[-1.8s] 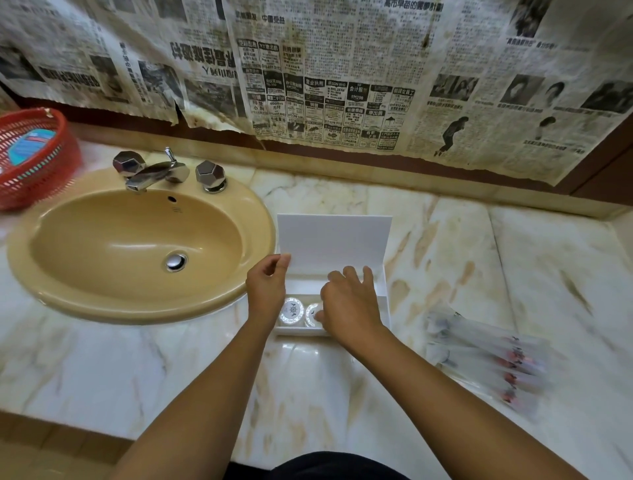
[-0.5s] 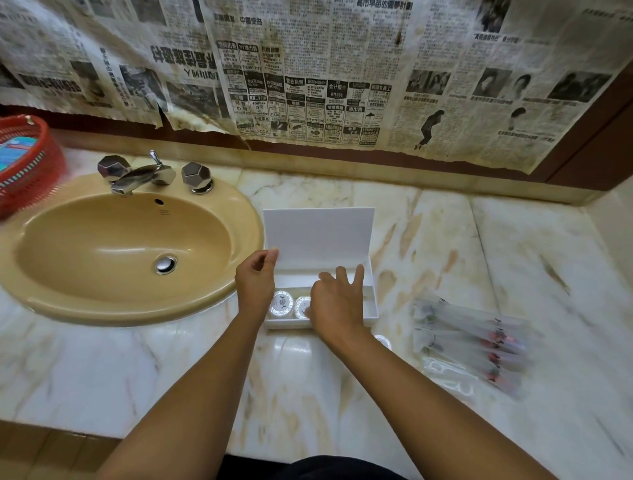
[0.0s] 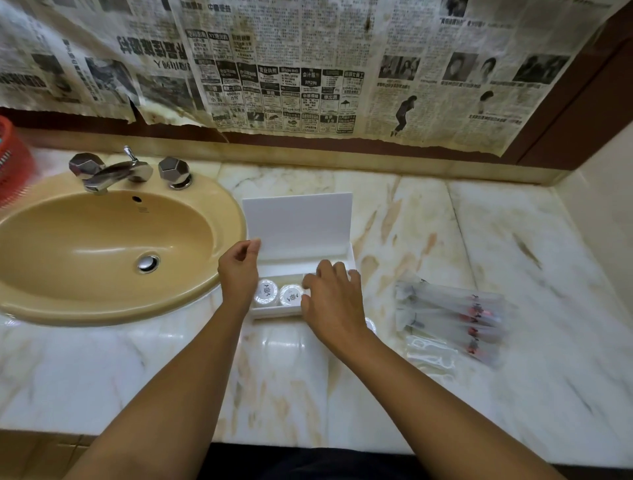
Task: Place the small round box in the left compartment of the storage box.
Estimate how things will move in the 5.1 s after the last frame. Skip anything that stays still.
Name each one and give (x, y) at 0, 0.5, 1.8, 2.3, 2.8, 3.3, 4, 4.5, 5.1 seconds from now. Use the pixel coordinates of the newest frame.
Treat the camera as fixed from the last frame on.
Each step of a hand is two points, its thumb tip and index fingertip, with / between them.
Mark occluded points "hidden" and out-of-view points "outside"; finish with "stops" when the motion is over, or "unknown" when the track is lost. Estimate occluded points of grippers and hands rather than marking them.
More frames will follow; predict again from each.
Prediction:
small round white box: (369, 326) hidden (287, 292) (291, 292) (291, 292) (291, 292) hidden hidden hidden
small round white box: hidden hidden hidden hidden hidden (333, 329) (282, 286) stops
right hand: (308, 291)/(306, 285) (369, 337)/(353, 323) (297, 282)/(296, 285) (295, 287)/(293, 282) (358, 328)/(345, 317) (344, 335)/(332, 326) (291, 283)/(281, 280) (295, 286)/(289, 289) (288, 286)/(284, 285)

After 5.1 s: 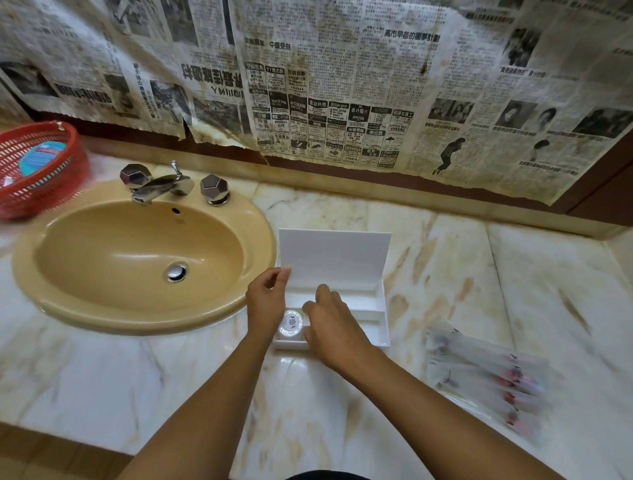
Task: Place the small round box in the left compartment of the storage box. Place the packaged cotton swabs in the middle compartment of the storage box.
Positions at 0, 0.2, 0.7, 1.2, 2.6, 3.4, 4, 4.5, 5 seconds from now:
small round white box: (307, 323) (307, 323) (307, 323) (313, 325) (323, 334) stops
packaged toothbrush kit: (490, 351) (490, 351) (490, 351) (490, 351) (404, 305) (349, 305) (341, 309) stops
packaged toothbrush kit: hidden hidden hidden hidden hidden hidden hidden (514, 364) (483, 341)
left hand: (286, 269)/(291, 277) (286, 269)/(291, 277) (286, 269)/(291, 275) (287, 269)/(291, 277) (292, 273)/(296, 281) (285, 278)/(296, 285) (290, 281)/(291, 295) stops
right hand: (315, 322)/(311, 320) (314, 325)/(310, 324) (305, 324)/(307, 321) (315, 321)/(315, 332) (413, 300)/(391, 295) (309, 300)/(308, 307) (318, 297)/(316, 294) (448, 326)/(439, 305) (444, 321)/(430, 314)

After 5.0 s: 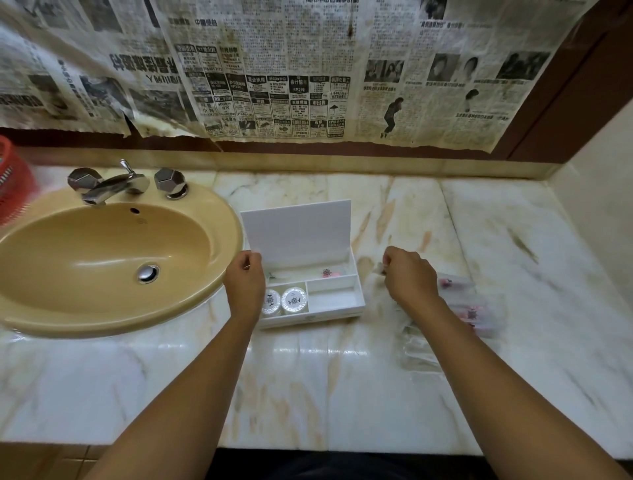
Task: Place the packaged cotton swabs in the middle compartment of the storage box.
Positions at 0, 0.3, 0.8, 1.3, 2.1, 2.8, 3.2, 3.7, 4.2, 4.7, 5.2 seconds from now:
packaged toothbrush kit: (438, 280) (365, 238) (278, 253) (328, 264) (307, 272) (307, 272) (307, 272) hidden hidden hidden hidden
packaged toothbrush kit: hidden (454, 297) (454, 297) (454, 297) (454, 297) (375, 231) (304, 208) (314, 261) (308, 263) (293, 269) (293, 269)
packaged toothbrush kit: hidden hidden hidden hidden hidden hidden hidden (419, 298) (419, 298) (419, 298) (437, 301)
left hand: (255, 257)/(257, 268) (254, 256)/(256, 269) (246, 251)/(252, 267) (257, 245)/(261, 269) stops
right hand: (403, 270)/(391, 266) (369, 222)/(361, 226) (274, 246)/(269, 248) (276, 262)/(284, 271) (396, 262)/(388, 249) (381, 219)/(369, 212) (316, 205)/(299, 196) (274, 258)/(270, 259) (269, 279)/(279, 295) (305, 265)/(299, 261) (403, 292)/(394, 286)

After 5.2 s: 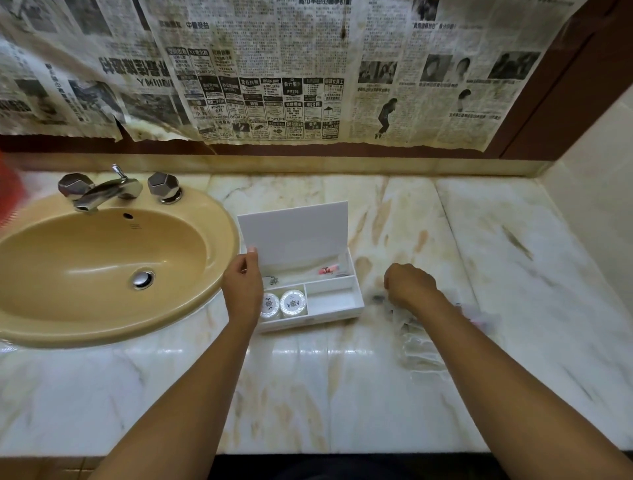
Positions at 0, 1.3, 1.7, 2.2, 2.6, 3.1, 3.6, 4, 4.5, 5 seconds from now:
packaged toothbrush kit: (435, 300) (279, 249) (284, 273) (319, 272) (307, 275) (307, 275) (307, 275) hidden hidden hidden
packaged toothbrush kit: hidden (434, 307) (434, 307) (434, 307) (434, 307) (455, 313) (378, 254) (302, 230) (280, 252) (317, 259)
left hand: (251, 248)/(254, 275) (244, 248)/(256, 270) (250, 250)/(257, 273) (250, 247)/(259, 272) (252, 248)/(259, 272) (251, 249)/(257, 273) (251, 249)/(258, 273) (250, 247)/(259, 271) (251, 256)/(266, 255) (252, 244)/(259, 273)
right hand: (402, 291)/(392, 286) (285, 246)/(281, 247) (299, 273)/(291, 270) (273, 281)/(290, 292) (346, 273)/(337, 263) (411, 313)/(402, 309) (379, 239)/(362, 241) (302, 229)/(286, 223) (306, 257)/(296, 262) (277, 277)/(274, 279)

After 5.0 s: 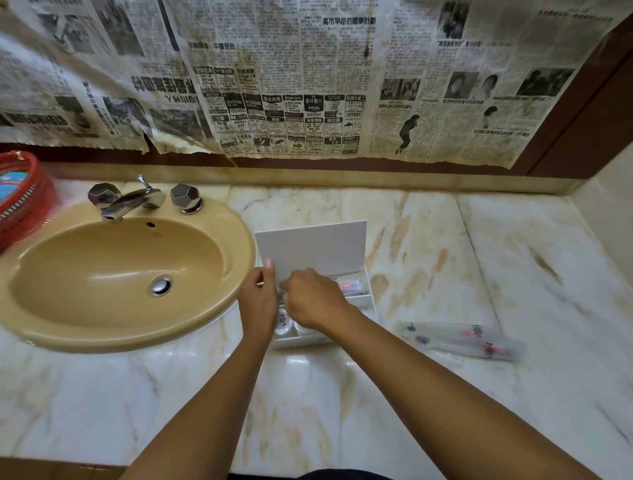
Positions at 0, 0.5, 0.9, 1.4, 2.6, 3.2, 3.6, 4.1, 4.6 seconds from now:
packaged toothbrush kit: (334, 286) (333, 294) (328, 308) (328, 308) hidden hidden hidden hidden hidden
packaged toothbrush kit: (453, 332) (453, 332) (453, 332) (475, 340) (295, 282) (292, 287) (307, 286) (327, 294) (317, 303)
right hand: (292, 293)/(288, 296) (281, 316)/(280, 302) (306, 300)/(299, 287) (425, 321)/(413, 309) (311, 278)/(301, 281) (306, 283)/(308, 284) (311, 288)/(325, 285) (279, 311)/(276, 296) (327, 293)/(317, 283)

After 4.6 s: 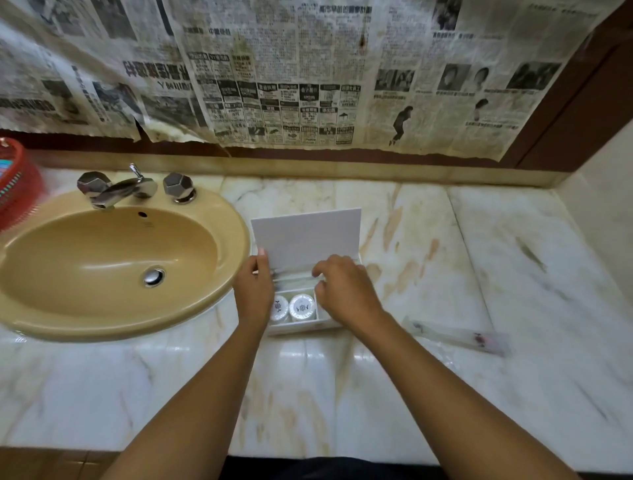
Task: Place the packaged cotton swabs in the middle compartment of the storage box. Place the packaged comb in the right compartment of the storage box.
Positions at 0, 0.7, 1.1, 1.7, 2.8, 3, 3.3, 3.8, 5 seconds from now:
packaged toothbrush kit: (458, 337) (458, 337) (442, 317) (314, 228) (311, 273) (308, 274) (314, 273) stops
clear packet of floss picks: (435, 358) (435, 358) (435, 358) (435, 358) (435, 358) (435, 358) (435, 358) (435, 358) (401, 305)
right hand: (322, 279)/(312, 270) (404, 304)/(392, 298) (404, 301)/(393, 295) (317, 220)/(304, 220) (292, 284)/(305, 288) (319, 286)/(322, 278) (378, 310)/(381, 302) (397, 332)/(406, 328) (393, 294)/(388, 291)

